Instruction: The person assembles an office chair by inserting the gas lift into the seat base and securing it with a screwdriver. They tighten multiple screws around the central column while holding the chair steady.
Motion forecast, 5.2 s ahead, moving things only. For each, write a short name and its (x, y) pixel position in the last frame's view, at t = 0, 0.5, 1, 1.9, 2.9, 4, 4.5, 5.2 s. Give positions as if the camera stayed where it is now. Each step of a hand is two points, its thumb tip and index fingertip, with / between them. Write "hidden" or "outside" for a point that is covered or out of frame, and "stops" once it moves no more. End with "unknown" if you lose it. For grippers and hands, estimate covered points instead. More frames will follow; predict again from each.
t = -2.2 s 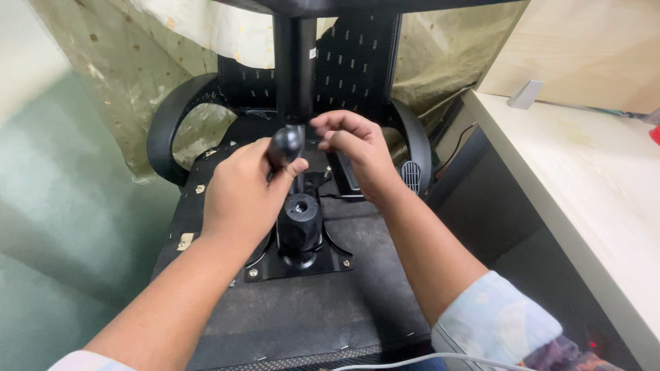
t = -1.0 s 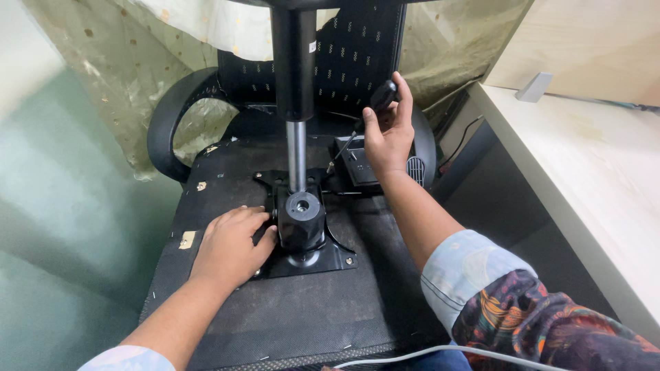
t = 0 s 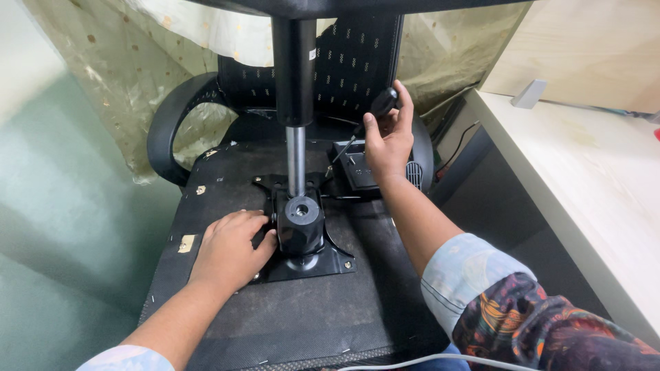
black-handled screwdriver: (364, 126) (360, 131) (369, 131) (379, 132) (366, 129) (363, 134) (369, 133) (357, 125)
left hand: (271, 235)/(264, 220) (266, 223)/(259, 204) (271, 229)/(262, 222) (273, 231)/(264, 229) stops
right hand: (369, 116)/(401, 83) (382, 109)/(403, 87) (388, 112)/(421, 89) (392, 119)/(435, 102) (369, 120)/(402, 90) (364, 125)/(400, 98) (371, 121)/(411, 96) (355, 113)/(388, 73)

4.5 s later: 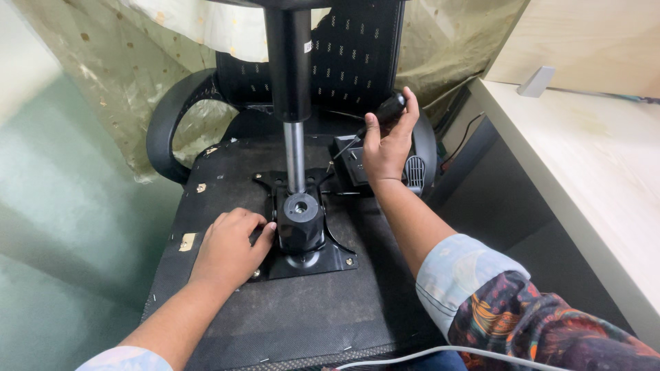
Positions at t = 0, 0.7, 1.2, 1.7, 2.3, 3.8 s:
black-handled screwdriver: (367, 128) (355, 120) (365, 120) (362, 121) (353, 117) (359, 117)
right hand: (369, 115)/(409, 88) (353, 107)/(386, 65) (371, 100)/(411, 69) (366, 103)/(403, 68) (354, 99)/(375, 59) (374, 95)/(385, 63)

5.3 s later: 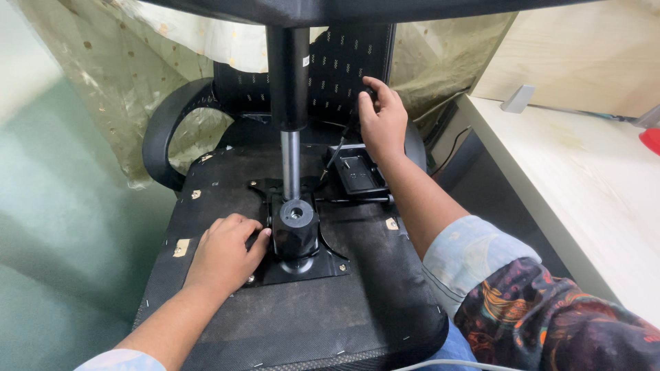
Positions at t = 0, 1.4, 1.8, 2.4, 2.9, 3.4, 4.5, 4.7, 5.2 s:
black-handled screwdriver: (351, 126) (353, 127) (351, 123) (359, 138) (343, 128) (347, 139) (350, 150) (362, 156) (329, 145)
right hand: (361, 96)/(366, 79) (357, 95)/(371, 88) (356, 98)/(367, 79) (361, 105)/(389, 99) (338, 108)/(357, 95) (341, 121)/(361, 108) (353, 133)/(368, 121) (368, 138)/(383, 130) (319, 135)/(336, 116)

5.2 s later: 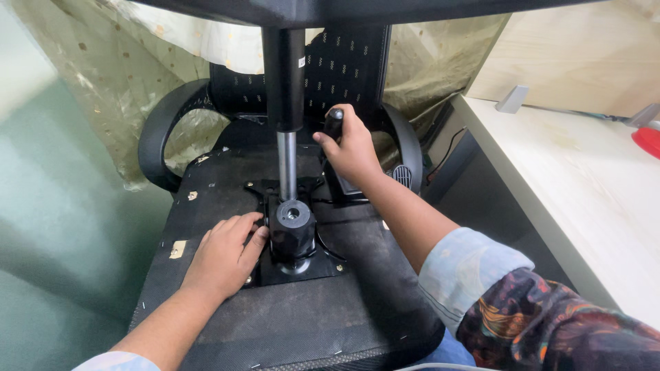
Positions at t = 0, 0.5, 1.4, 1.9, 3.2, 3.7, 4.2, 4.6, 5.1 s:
black-handled screwdriver: (327, 145) (335, 145) (348, 146) (339, 140) (331, 148) (243, 200) (243, 207) (248, 211) (252, 213)
left hand: (264, 231)/(259, 219) (266, 232)/(260, 218) (281, 248)/(261, 207) (288, 263)/(274, 206) (259, 232)/(260, 212) (260, 230)/(245, 199) (243, 220)/(237, 219) (249, 223)/(243, 222) (252, 224)/(244, 225)
right hand: (317, 135)/(334, 116) (295, 145)/(293, 123) (352, 127)/(369, 117) (350, 123)/(363, 116) (325, 137)/(333, 114) (237, 198)/(223, 162) (330, 139)/(332, 161) (319, 180)/(331, 175) (322, 180)/(326, 178)

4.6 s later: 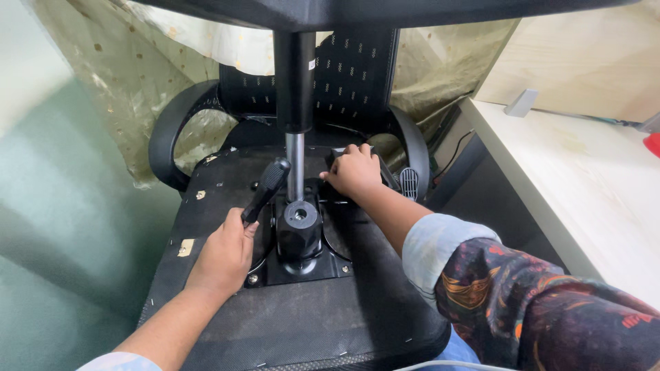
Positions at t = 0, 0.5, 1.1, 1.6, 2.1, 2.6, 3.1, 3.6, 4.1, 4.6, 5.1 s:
black-handled screwdriver: (253, 210) (256, 212) (257, 212) (258, 212) (260, 212) (264, 211) (377, 137) (367, 141) (371, 140) (365, 134) (366, 134)
right hand: (322, 179)/(335, 174) (325, 179)/(330, 178) (321, 175)/(335, 178) (319, 178)/(333, 180) (312, 174)/(326, 176) (280, 180)/(289, 177) (422, 105)/(416, 108) (387, 107)/(392, 115) (391, 108)/(394, 114) (381, 112)/(394, 93) (377, 118)/(394, 96)

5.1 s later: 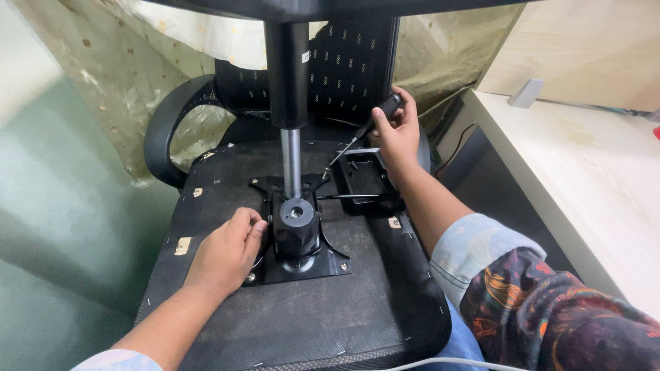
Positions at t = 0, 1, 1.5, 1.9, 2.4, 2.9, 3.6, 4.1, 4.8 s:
black-handled screwdriver: (365, 129) (368, 128) (349, 125) (273, 169) (258, 202) (262, 202) stops
left hand: (262, 224)/(254, 223) (261, 223)/(253, 224) (260, 224)/(252, 216) (263, 228)/(249, 207) (253, 222)/(241, 226) (255, 222)/(244, 227) stops
right hand: (375, 113)/(393, 89) (379, 114)/(398, 91) (375, 103)/(386, 72) (289, 152)/(298, 105) (331, 138)/(333, 142) (325, 175)/(326, 171) (324, 178)/(327, 174) (316, 176)/(329, 170) (327, 173)/(319, 173)

